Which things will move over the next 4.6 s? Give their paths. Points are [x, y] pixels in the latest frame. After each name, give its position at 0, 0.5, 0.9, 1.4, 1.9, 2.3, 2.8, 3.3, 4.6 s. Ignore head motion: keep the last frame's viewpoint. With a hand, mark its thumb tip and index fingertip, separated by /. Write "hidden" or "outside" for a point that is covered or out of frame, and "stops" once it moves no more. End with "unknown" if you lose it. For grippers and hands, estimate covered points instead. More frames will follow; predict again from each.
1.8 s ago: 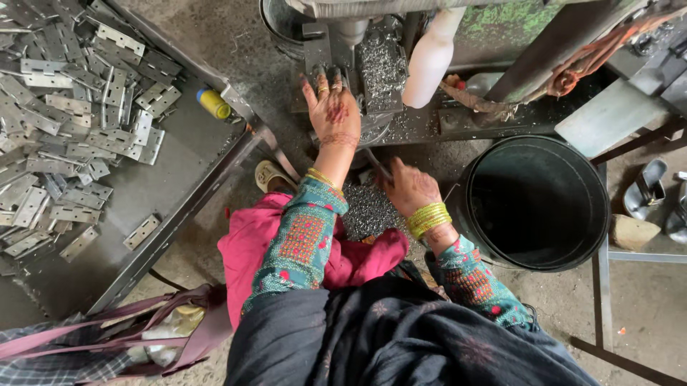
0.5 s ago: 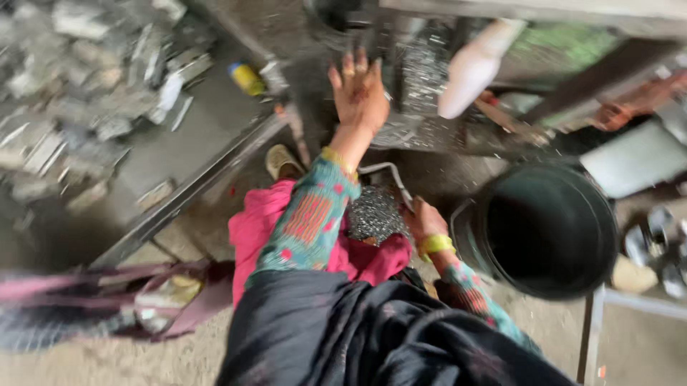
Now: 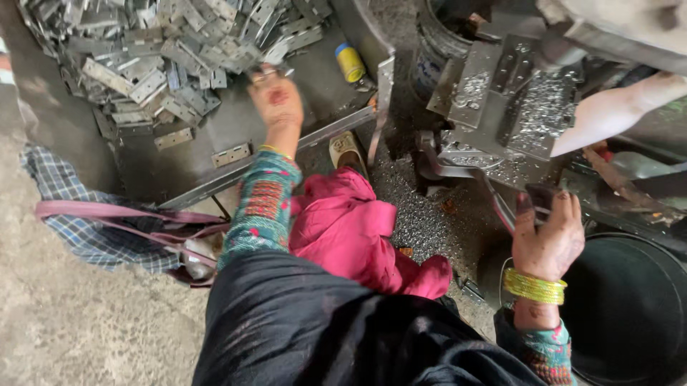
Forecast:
bent metal press lever: [501, 211] [500, 205] [504, 206] [509, 177] [512, 170] [481, 193] [464, 221] [467, 212] [475, 195]
small bunch of steel hinges: [268, 71] [285, 68] [388, 135] [425, 190] [488, 115] [484, 98] [490, 94] [493, 78] [498, 66]
left hand: [287, 81]/[283, 70] [294, 103]/[295, 90] [378, 145]/[388, 129] [414, 187]/[419, 158] [466, 151]/[479, 135] [471, 127]/[469, 120] [478, 117]/[474, 113] [475, 108]/[475, 95] [484, 94]/[486, 82]
right hand: [524, 195]/[545, 199] [517, 196]/[530, 201] [446, 197]/[458, 183] [437, 212]/[433, 201] [528, 185]/[537, 175] [498, 216]/[504, 216] [461, 233]/[478, 238] [464, 231]/[478, 237] [494, 213]/[519, 201]

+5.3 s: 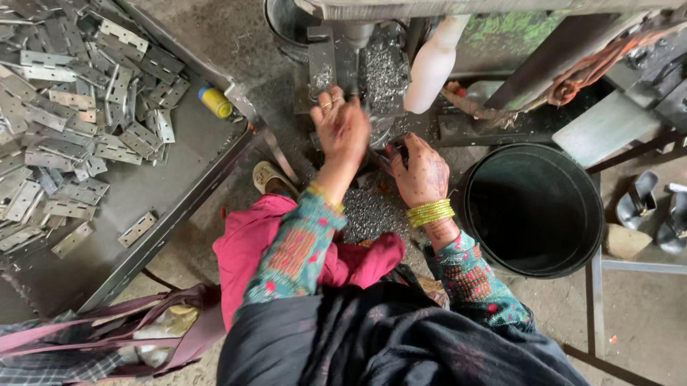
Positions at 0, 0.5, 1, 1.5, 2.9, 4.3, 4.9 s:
bent metal press lever: [382, 159] [378, 161] [385, 194] [386, 195] [392, 167] [378, 167] [387, 193]
small bunch of steel hinges: [348, 90] [348, 89] [345, 74] [346, 64] hidden hidden hidden
steel hinge: hidden hidden hidden hidden [161, 130] [346, 96] [343, 80]
left hand: [353, 109]/[352, 110] [354, 112]/[350, 98] [342, 100]/[335, 85] [344, 98]/[341, 92] [184, 140]/[182, 127] [348, 127]/[351, 119] [348, 106]/[344, 92]
right hand: [390, 151]/[403, 146] [384, 161]/[392, 148] [382, 210]/[395, 207] [385, 209]/[396, 200] [398, 156]/[413, 151] [393, 178]/[403, 159] [382, 208]/[395, 202]

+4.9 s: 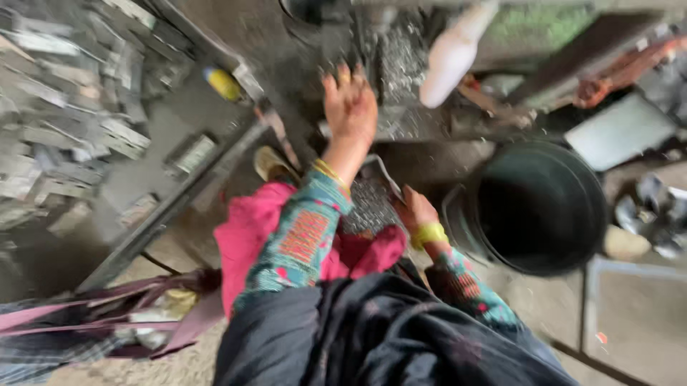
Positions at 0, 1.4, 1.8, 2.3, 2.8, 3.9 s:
bent metal press lever: [393, 186] [391, 187] [392, 153] [389, 153] [394, 188] [394, 188]
steel hinge: [356, 66] [355, 38] hidden hidden hidden hidden
steel hinge: hidden hidden [360, 87] [359, 79] [360, 60] [352, 47]
left hand: [360, 94]/[356, 79] [358, 65]/[354, 57] [359, 123]/[360, 95] [364, 100]/[360, 90] [360, 87]/[356, 71] [359, 71]/[361, 56]
right hand: [388, 201]/[401, 196] [386, 202]/[401, 200] [402, 145]/[417, 135] [400, 147]/[414, 142] [391, 200]/[405, 193] [394, 205]/[406, 197]

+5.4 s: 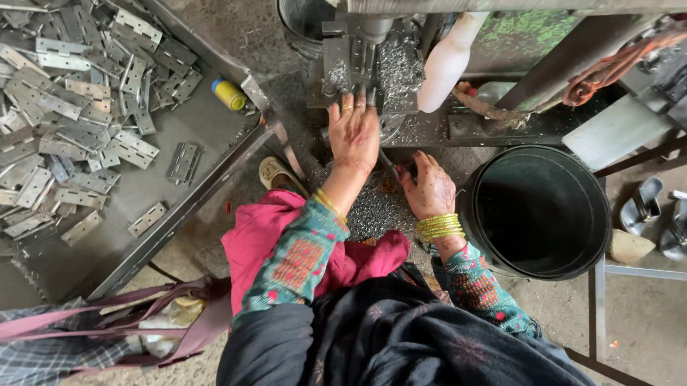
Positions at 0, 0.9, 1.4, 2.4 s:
bent metal press lever: [390, 166] [396, 177] [394, 192] [392, 194]
steel hinge: [363, 90] [359, 71] [358, 69] [356, 55]
left hand: [367, 115]/[366, 100] [347, 90]/[339, 76] [361, 90]/[354, 73] [358, 75]/[354, 57]
right hand: [405, 173]/[416, 156] [398, 194]/[412, 189] [395, 205]/[407, 200] [391, 207]/[403, 196]

